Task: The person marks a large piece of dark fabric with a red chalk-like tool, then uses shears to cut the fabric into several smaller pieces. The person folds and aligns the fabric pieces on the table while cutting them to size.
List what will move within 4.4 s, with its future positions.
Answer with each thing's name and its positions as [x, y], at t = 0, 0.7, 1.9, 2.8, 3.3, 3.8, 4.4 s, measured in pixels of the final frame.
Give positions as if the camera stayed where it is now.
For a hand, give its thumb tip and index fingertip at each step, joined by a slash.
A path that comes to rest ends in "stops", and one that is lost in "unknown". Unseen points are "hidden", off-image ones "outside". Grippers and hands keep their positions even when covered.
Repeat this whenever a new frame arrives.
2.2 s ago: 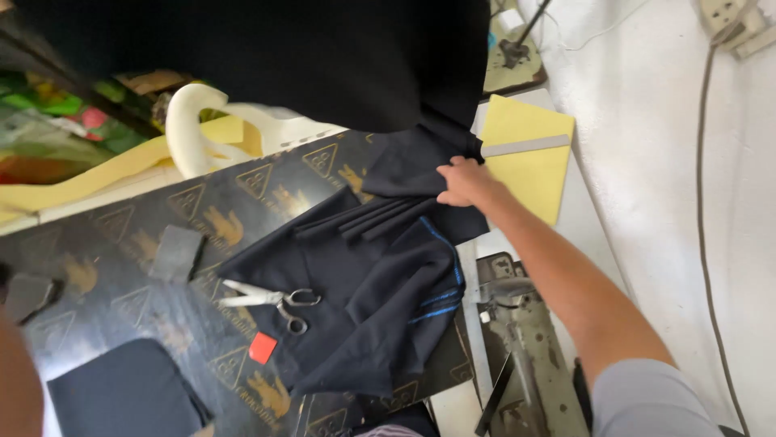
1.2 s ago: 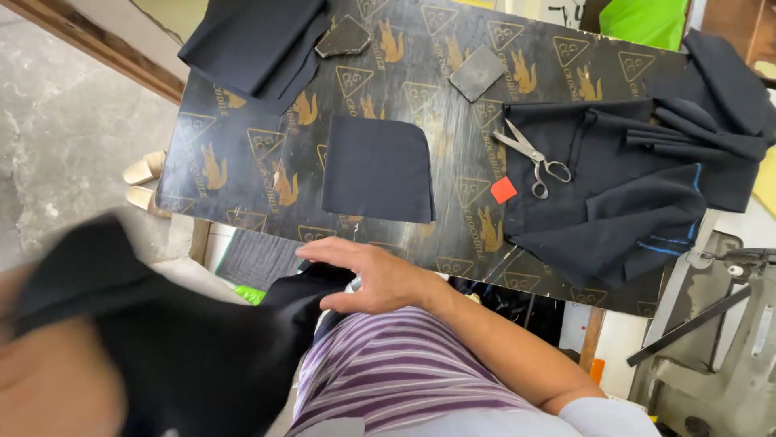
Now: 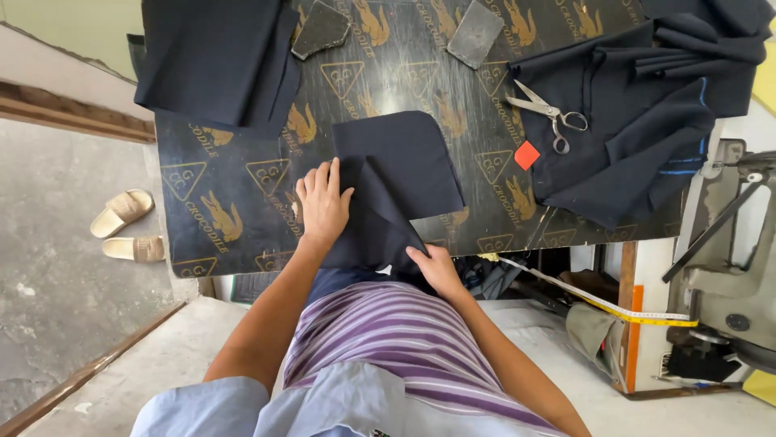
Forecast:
large dark fabric piece: [366, 225] [323, 218] [364, 188] stops
dark fabric piece with rounded corner: [406, 160] [406, 160] [432, 155] [418, 177] [385, 68] stops
small dark rectangular fabric strip: hidden hidden hidden [455, 136] [461, 168] [455, 171] [462, 179]
left hand: [349, 189]/[334, 161] [269, 192]/[258, 184] [376, 169]/[371, 163] [414, 157]/[417, 131] [363, 83]/[351, 47] [443, 182]/[448, 161] [448, 194]/[454, 168]
right hand: [407, 250]/[409, 258] [392, 212]/[394, 196] [386, 220]/[403, 204] [459, 173]/[478, 156] [433, 208]/[443, 189] [472, 208]/[481, 206] [483, 213]/[485, 215]

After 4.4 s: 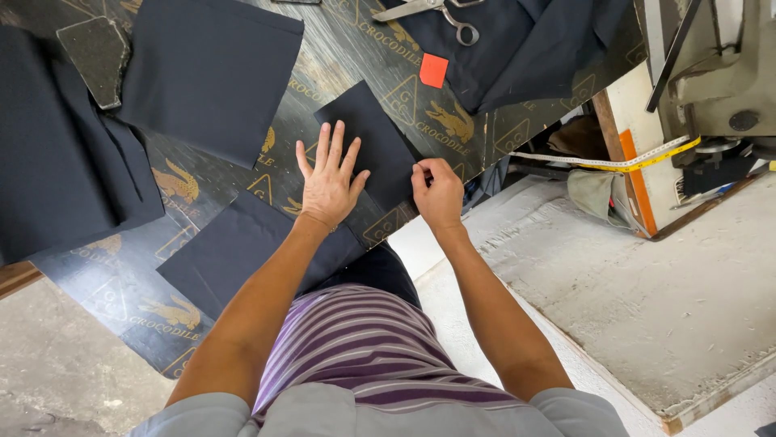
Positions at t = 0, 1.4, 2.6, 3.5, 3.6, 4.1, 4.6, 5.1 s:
large dark fabric piece: [245, 255] [245, 255] [249, 316] outside [487, 421] outside outside outside
small dark rectangular fabric strip: [373, 146] [369, 138] [373, 127] stops
left hand: [368, 170]/[359, 139] [337, 139]/[325, 144] [254, 267]/[255, 263] [381, 331]/[417, 288] [412, 313]/[423, 297] [460, 360]/[461, 363] [491, 379]/[492, 386] [488, 372]/[494, 376]
right hand: [415, 167]/[419, 168] [384, 172]/[406, 140] [305, 278]/[298, 257] [457, 362]/[424, 342] [476, 337]/[445, 315] [511, 303]/[506, 306] [514, 311]/[502, 314] [489, 320]/[480, 308]

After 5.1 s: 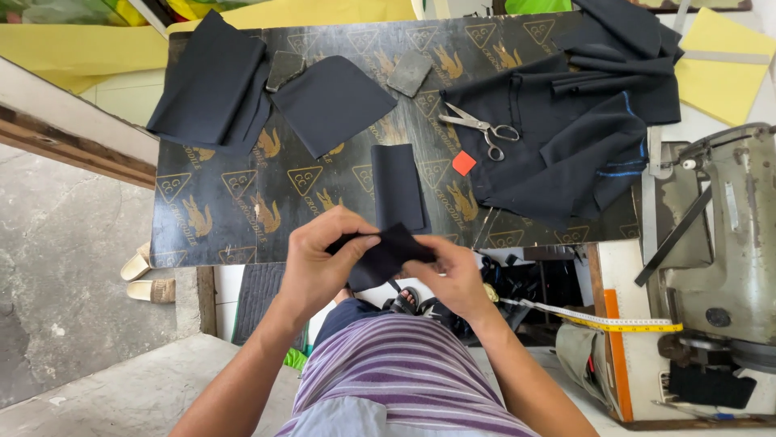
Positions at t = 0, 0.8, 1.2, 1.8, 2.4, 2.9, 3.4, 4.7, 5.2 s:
large dark fabric piece: [386, 257] [371, 198] [371, 195] [376, 186] [384, 177] [387, 168] [392, 156] [382, 109] [381, 108]
left hand: [375, 235]/[377, 230] [394, 166]/[388, 163] [397, 165]/[389, 160] [396, 159]/[389, 156] [399, 155]/[389, 152] [400, 155]/[390, 151] [402, 152]/[391, 151] [399, 144]/[398, 138] [395, 148]/[396, 145]
right hand: [403, 260]/[400, 247] [391, 264]/[392, 270] [408, 260]/[408, 265] [415, 251]/[413, 262] [425, 250]/[421, 261] [422, 243]/[427, 253] [427, 233]/[430, 243] [386, 183]/[394, 162] [387, 185]/[394, 163]

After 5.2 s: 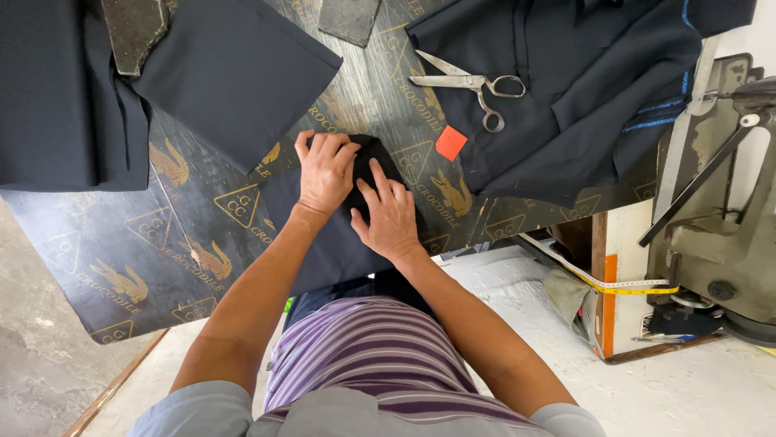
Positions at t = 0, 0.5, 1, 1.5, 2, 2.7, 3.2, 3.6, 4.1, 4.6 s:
large dark fabric piece: [333, 237] [340, 243] [338, 283] [246, 310] [37, 382] stops
dark fabric piece with rounded corner: [239, 79] [239, 79] [239, 79] [239, 79] [233, 69] [357, 154] [371, 169] [361, 173] stops
small dark rectangular fabric strip: [378, 155] [378, 155] [377, 158] [369, 176] [367, 205] [306, 212] hidden hidden hidden hidden
left hand: [354, 151]/[355, 147] [357, 150]/[348, 134] [352, 157]/[345, 158] [218, 217]/[213, 220] [233, 140]/[218, 118] [309, 167]/[302, 160] [307, 186]/[307, 190] [300, 194]/[300, 200] [293, 200]/[297, 203] [262, 204]/[250, 193]
right hand: [355, 209]/[358, 179] [355, 210]/[359, 180] [398, 203]/[411, 183] [390, 192]/[401, 188] [380, 201]/[378, 206] [381, 171]/[380, 167] [426, 171]/[428, 168] [413, 182]/[425, 178] [418, 176]/[429, 174] [405, 184]/[427, 169]

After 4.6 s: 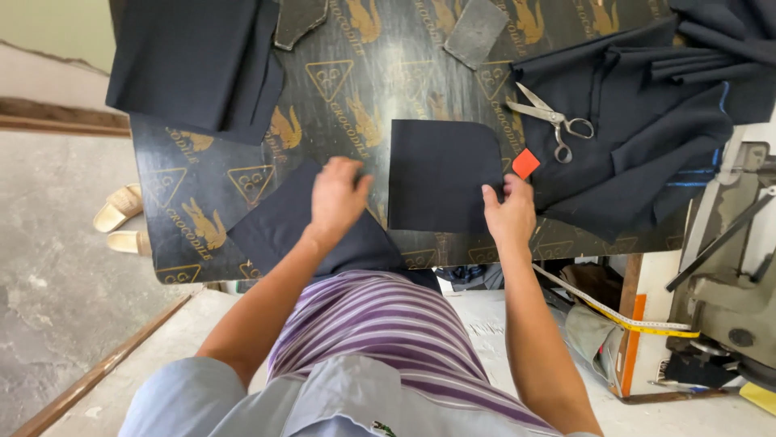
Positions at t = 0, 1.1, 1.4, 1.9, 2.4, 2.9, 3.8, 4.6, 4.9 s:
large dark fabric piece: [303, 231] [424, 213] [426, 213] [431, 205] [428, 199] [423, 193] [435, 184] [446, 184] [481, 183]
dark fabric piece with rounded corner: [444, 175] [468, 171] stops
left hand: [364, 178]/[357, 167] [424, 160]/[428, 133] [408, 157]/[400, 149] [408, 153]/[400, 150] [407, 149]/[399, 136] [377, 146]/[369, 142] [442, 190]/[441, 152] [440, 192]/[440, 153] [445, 198]/[439, 154]
right hand: [488, 188]/[507, 179] [417, 267]/[417, 270] [424, 265]/[422, 272] [426, 262]/[422, 272] [429, 255]/[425, 262] [428, 254]/[423, 261] [429, 254]/[427, 263] [432, 254]/[430, 268] [557, 164]/[571, 145]

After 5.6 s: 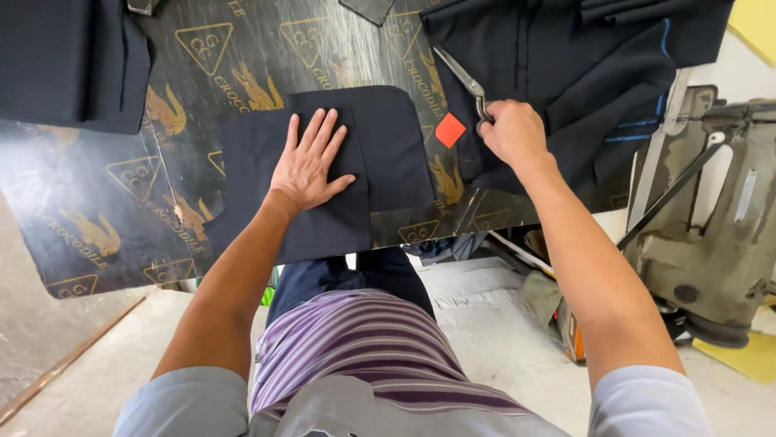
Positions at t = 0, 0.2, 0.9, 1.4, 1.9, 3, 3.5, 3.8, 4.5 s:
metal tailor's shears: [473, 89] [460, 148] [372, 244] [374, 241] [372, 222] [364, 180] [359, 154] [358, 148] [395, 112]
left hand: [355, 178]/[346, 125] [357, 185]/[346, 124] [355, 186]/[345, 126] [355, 185]/[346, 125] [354, 183]/[344, 125] [354, 183]/[342, 123] [351, 184]/[342, 124] [350, 183]/[341, 123] [345, 158]/[339, 122]
right hand: [486, 125]/[486, 119] [439, 187]/[451, 205] [358, 272]/[368, 282] [354, 268]/[371, 282] [355, 248]/[374, 263] [346, 203]/[371, 222] [341, 184]/[367, 202] [341, 177]/[364, 195] [412, 146]/[433, 138]

